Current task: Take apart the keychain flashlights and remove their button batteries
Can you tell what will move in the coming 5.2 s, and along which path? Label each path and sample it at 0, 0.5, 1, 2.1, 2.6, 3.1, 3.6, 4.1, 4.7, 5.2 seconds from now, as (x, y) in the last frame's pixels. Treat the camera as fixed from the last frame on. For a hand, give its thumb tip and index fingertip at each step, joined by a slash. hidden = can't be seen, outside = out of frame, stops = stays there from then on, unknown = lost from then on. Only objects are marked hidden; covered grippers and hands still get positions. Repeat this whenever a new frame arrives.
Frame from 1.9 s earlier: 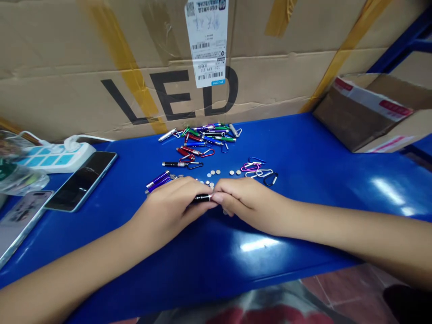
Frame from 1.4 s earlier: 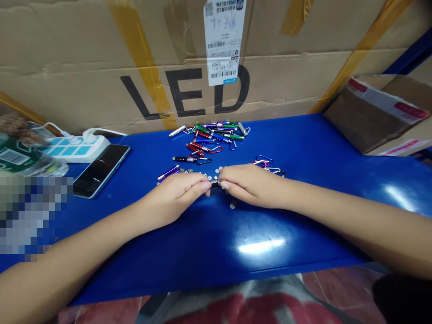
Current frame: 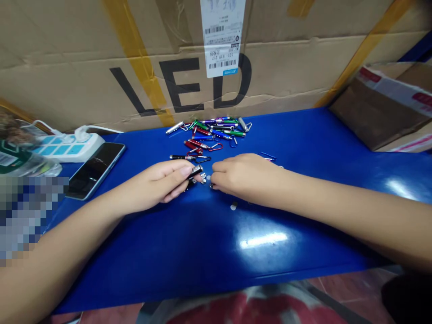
black keychain flashlight: (194, 173) (192, 188) (190, 192) (188, 192) hidden hidden hidden hidden hidden (187, 189)
black keychain flashlight: (182, 157) (182, 157) (182, 157) (182, 157) (182, 157) (182, 157) (182, 157) (182, 157) (182, 157) (192, 154)
left hand: (194, 166)/(194, 186) (194, 187)/(193, 195) (195, 199)/(195, 193) (191, 197)/(187, 192) (220, 207)/(220, 198) (225, 203)/(222, 199) (222, 199)/(222, 201) (224, 199)/(223, 201) (210, 180)/(211, 180) (194, 155)/(193, 156)
right hand: (219, 184)/(219, 186) (201, 191)/(193, 170) (203, 190)/(196, 191) (235, 193)/(225, 194) (235, 186)/(233, 193) (223, 176)/(228, 176) (231, 173)/(225, 177) (230, 176)/(230, 179) (248, 174)/(244, 173) (247, 158)/(243, 160)

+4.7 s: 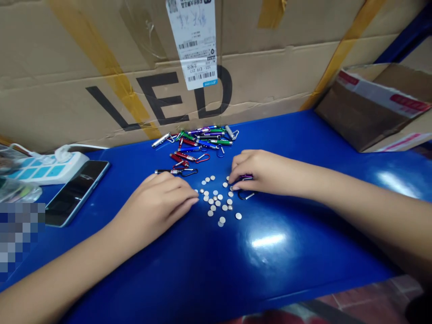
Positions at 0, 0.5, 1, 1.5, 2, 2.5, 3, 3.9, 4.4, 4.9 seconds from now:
black keychain flashlight: (169, 171) (176, 170) (187, 168) (194, 166) (199, 174) (206, 171) (206, 175) (209, 166) (211, 169) (213, 172)
black carabiner clip: (190, 172) (190, 172) (214, 167) (220, 162) (221, 170) (220, 169) (221, 188) (206, 156) (218, 157) (217, 162)
left hand: (194, 198)/(197, 196) (179, 170)/(179, 170) (200, 164)/(199, 160) (204, 167)/(209, 159) (207, 174)/(213, 167) (211, 175)/(215, 169) (219, 186)/(218, 179) (215, 159)/(197, 164) (212, 161)/(204, 182) (218, 175)/(201, 183)
right hand: (234, 187)/(231, 186) (232, 171)/(228, 173) (206, 186)/(200, 154) (220, 169)/(214, 158) (222, 175)/(231, 173) (218, 177)/(226, 176) (221, 196)/(238, 200) (217, 172)/(236, 180) (222, 152)/(234, 179) (221, 153)/(232, 180)

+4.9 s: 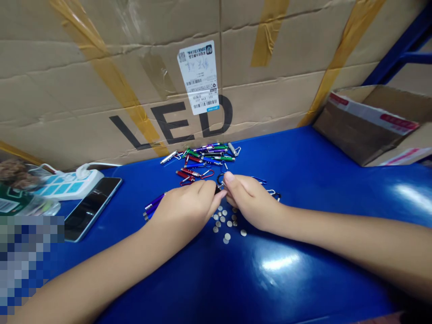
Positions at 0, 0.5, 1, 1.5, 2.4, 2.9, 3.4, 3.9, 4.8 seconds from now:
black keychain flashlight: (217, 190) (217, 189) (210, 191) (211, 200) (212, 193) (216, 197) (218, 200) (214, 200) (185, 190)
left hand: (221, 192)/(206, 199) (218, 190)/(206, 200) (216, 193)/(205, 206) (216, 203)/(216, 204) (215, 197)/(218, 191) (217, 202)/(217, 194) (217, 196)/(215, 215) (214, 203)/(217, 201) (188, 195)/(193, 186)
right hand: (223, 173)/(235, 197) (221, 174)/(231, 198) (223, 195)/(228, 187) (232, 180)/(235, 182) (243, 179)/(247, 178) (225, 197)/(234, 210) (231, 197)/(233, 204) (232, 198)/(233, 198) (230, 197)/(233, 198)

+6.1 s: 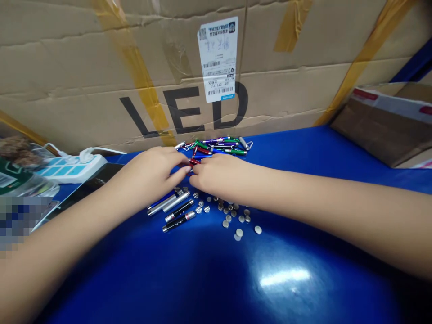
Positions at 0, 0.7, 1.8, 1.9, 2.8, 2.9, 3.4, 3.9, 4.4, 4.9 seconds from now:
left hand: (188, 167)/(188, 167) (202, 162)/(201, 165) (227, 182)/(226, 183) (230, 181)/(230, 182) (232, 191)/(234, 191) (231, 190)/(233, 189) (231, 196)/(231, 196) (228, 198)/(226, 198) (227, 193)/(229, 192) (225, 188)/(223, 190)
right hand: (205, 180)/(200, 185) (205, 182)/(200, 188) (250, 176)/(245, 176) (252, 176)/(246, 178) (244, 192)/(241, 190) (241, 194)/(240, 193) (238, 196)/(237, 199) (242, 196)/(239, 201) (248, 180)/(248, 185) (247, 180)/(247, 183)

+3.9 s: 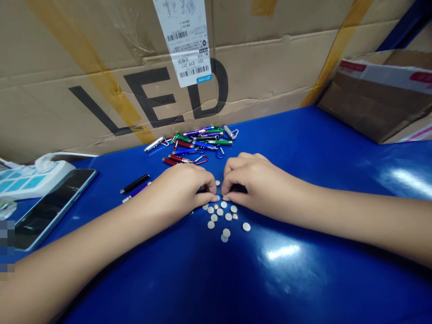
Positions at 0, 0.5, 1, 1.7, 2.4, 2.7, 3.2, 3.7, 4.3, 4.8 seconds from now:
left hand: (213, 196)/(211, 196) (211, 190)/(214, 189) (209, 184)/(207, 187) (218, 205)/(223, 208) (214, 205)/(217, 204) (212, 205)/(214, 207) (210, 196)/(210, 199) (199, 171)/(197, 171) (198, 197)/(203, 196) (202, 198)/(203, 200)
right hand: (227, 192)/(225, 198) (232, 174)/(232, 179) (232, 174)/(232, 177) (237, 214)/(236, 213) (237, 210)/(233, 208) (235, 199)/(233, 198) (232, 190)/(226, 193) (233, 192)/(229, 194) (228, 195)/(233, 198) (241, 186)/(239, 182)

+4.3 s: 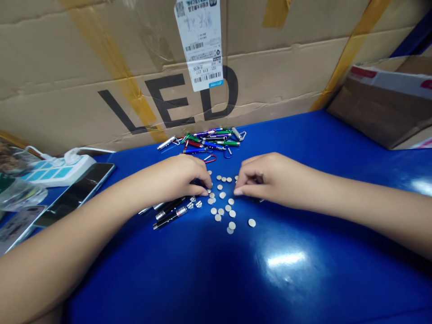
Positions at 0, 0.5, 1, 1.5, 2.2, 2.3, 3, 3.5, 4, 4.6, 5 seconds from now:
red keychain flashlight with carabiner: (194, 157) (194, 157) (194, 157) (194, 157) (194, 157) (194, 157) (194, 157) (188, 159) (201, 133) (222, 160) (234, 154)
left hand: (206, 192)/(211, 191) (210, 193)/(211, 195) (213, 193)/(213, 197) (211, 178)/(216, 180) (213, 181)/(215, 185) (204, 167)/(206, 168) (204, 161)/(201, 161) (192, 155)/(196, 156) (204, 138)/(204, 137) (223, 164)/(228, 149) (224, 166)/(235, 143)
right hand: (235, 191)/(240, 194) (248, 184)/(245, 180) (244, 190)/(241, 187) (242, 194)/(232, 188) (247, 183)/(246, 187) (245, 180)/(242, 185) (237, 169)/(232, 173) (235, 163)/(229, 161) (234, 159)/(226, 143) (239, 149)/(239, 147) (242, 152)/(239, 156)

